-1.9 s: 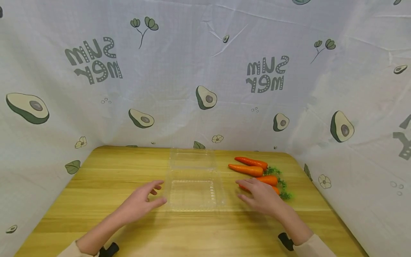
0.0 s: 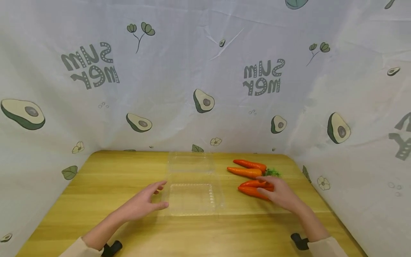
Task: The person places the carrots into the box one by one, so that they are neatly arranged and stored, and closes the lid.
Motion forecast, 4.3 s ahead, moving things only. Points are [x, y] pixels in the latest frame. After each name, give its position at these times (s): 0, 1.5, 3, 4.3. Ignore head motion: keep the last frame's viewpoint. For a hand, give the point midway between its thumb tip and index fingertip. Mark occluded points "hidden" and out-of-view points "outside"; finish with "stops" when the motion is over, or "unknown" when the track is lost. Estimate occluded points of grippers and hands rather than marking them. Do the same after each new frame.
right hand: [264, 185] [274, 191] [279, 197] [281, 198]

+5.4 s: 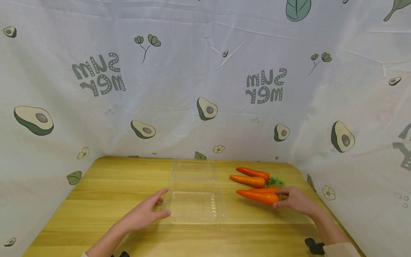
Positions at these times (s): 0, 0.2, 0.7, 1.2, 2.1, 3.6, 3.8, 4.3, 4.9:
orange carrot with green top: [261, 197] [259, 194] [256, 189] [253, 182] [243, 177] [212, 179] [209, 179] [201, 184] [195, 188]
right hand: [281, 201] [279, 199] [277, 192] [275, 187] [264, 178] [231, 181] [228, 182] [220, 185] [214, 189]

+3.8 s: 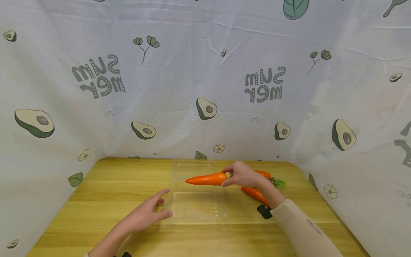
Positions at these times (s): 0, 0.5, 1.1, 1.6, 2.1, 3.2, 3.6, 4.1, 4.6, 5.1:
orange carrot with green top: [209, 179] [201, 184] [195, 188] [193, 191] stops
right hand: [228, 181] [220, 184] [214, 188] [211, 191] stops

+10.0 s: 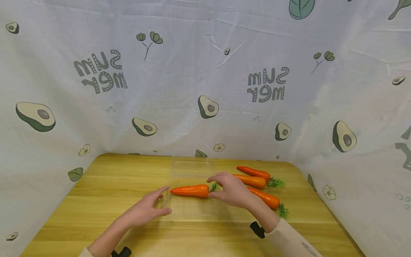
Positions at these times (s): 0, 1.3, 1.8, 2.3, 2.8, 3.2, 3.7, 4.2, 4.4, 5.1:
right hand: [215, 191] [246, 190] [259, 190] [272, 191] [278, 193] [281, 194] [282, 197] [283, 200] [283, 201] [283, 204]

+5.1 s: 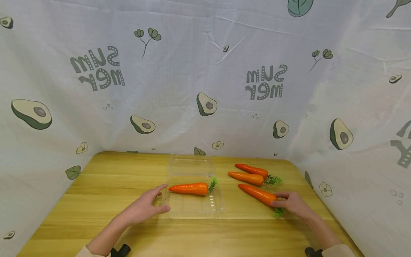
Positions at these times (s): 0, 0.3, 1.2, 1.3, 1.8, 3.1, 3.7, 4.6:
orange carrot with green top: [259, 194] [259, 195] [257, 193] [257, 193] [254, 190] [243, 180] [233, 180] [219, 184]
right hand: [281, 201] [280, 200] [279, 197] [279, 196] [276, 193] [265, 183] [253, 182] [240, 187]

